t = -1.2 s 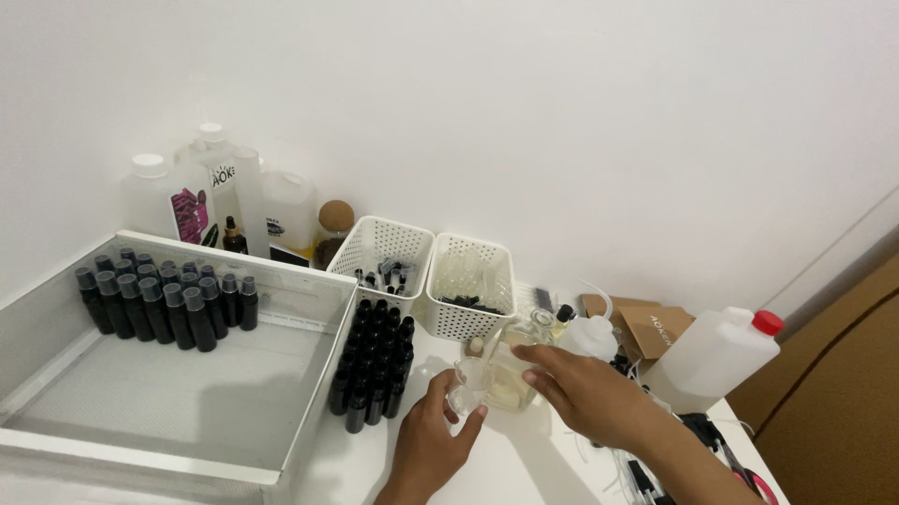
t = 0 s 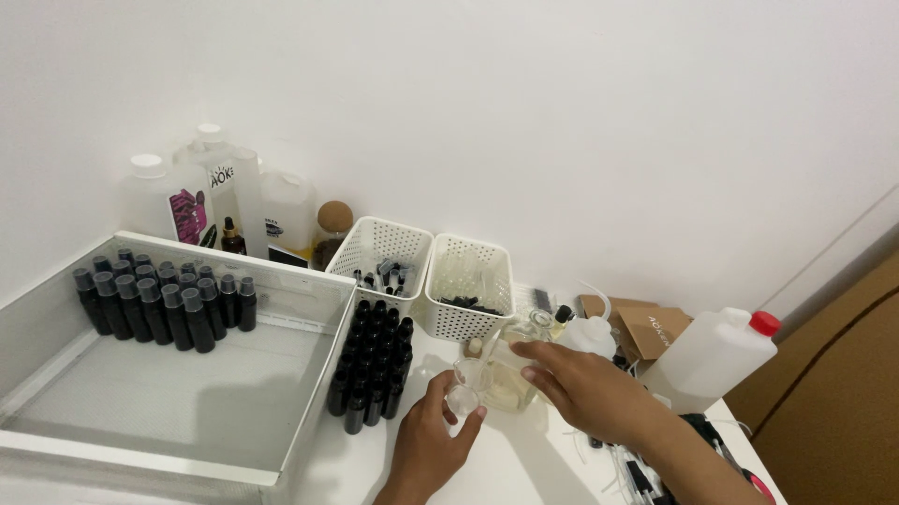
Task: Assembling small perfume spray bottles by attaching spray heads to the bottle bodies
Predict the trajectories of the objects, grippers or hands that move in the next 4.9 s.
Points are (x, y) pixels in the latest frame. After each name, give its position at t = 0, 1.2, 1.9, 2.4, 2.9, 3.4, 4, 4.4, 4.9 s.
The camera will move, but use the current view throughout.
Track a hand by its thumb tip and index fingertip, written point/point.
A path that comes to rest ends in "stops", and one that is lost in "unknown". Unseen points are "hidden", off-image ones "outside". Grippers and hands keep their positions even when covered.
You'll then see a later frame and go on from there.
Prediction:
small clear glass beaker: (465, 391) (466, 392) (463, 393) (463, 395) (462, 396) (453, 388) (457, 386) (466, 388) (518, 357)
clear graduated cylinder: (503, 362) (497, 365) (486, 377) (486, 384) (487, 382) (508, 357) (486, 332) stops
left hand: (480, 413)/(459, 380) (483, 415)/(458, 379) (475, 414)/(463, 374) (474, 416)/(464, 376) (475, 415)/(463, 375) (469, 407)/(445, 368) (473, 409)/(447, 371) (485, 407)/(458, 369) (460, 402)/(458, 365)
right hand: (529, 374)/(514, 349) (520, 379)/(503, 358) (506, 391)/(492, 375) (510, 398)/(498, 383) (510, 401)/(499, 382) (502, 361)/(514, 342) (484, 328)/(497, 307) (485, 385)/(501, 353) (504, 370)/(520, 337)

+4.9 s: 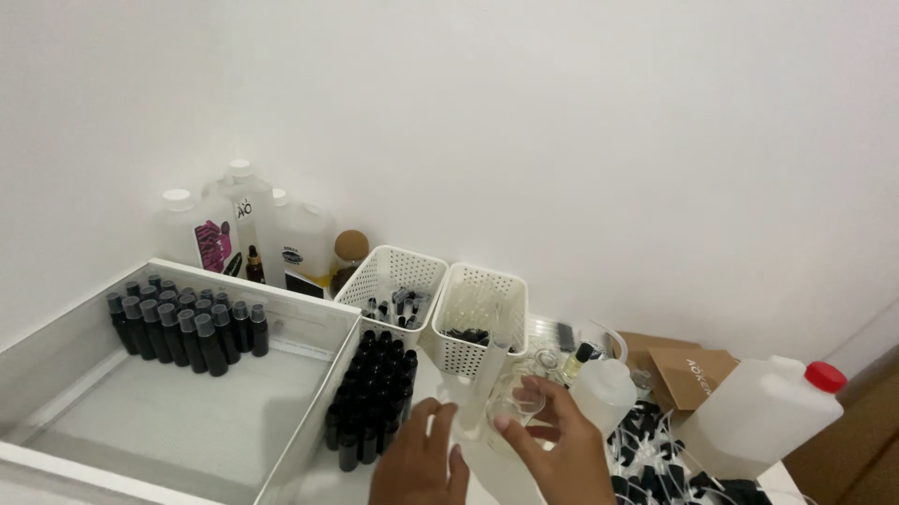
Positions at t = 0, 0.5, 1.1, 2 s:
small clear glass beaker: (518, 403) (511, 380) (505, 395) (516, 399)
small black perfume bottle: (348, 450) (340, 444) (363, 450) (425, 417)
left hand: (456, 448)/(455, 407) (342, 461)/(343, 447) (393, 458)/(367, 419) (425, 419)/(429, 390)
right hand: (501, 416)/(524, 380) (500, 398)/(512, 359) (497, 420)/(505, 372) (507, 420)/(508, 375)

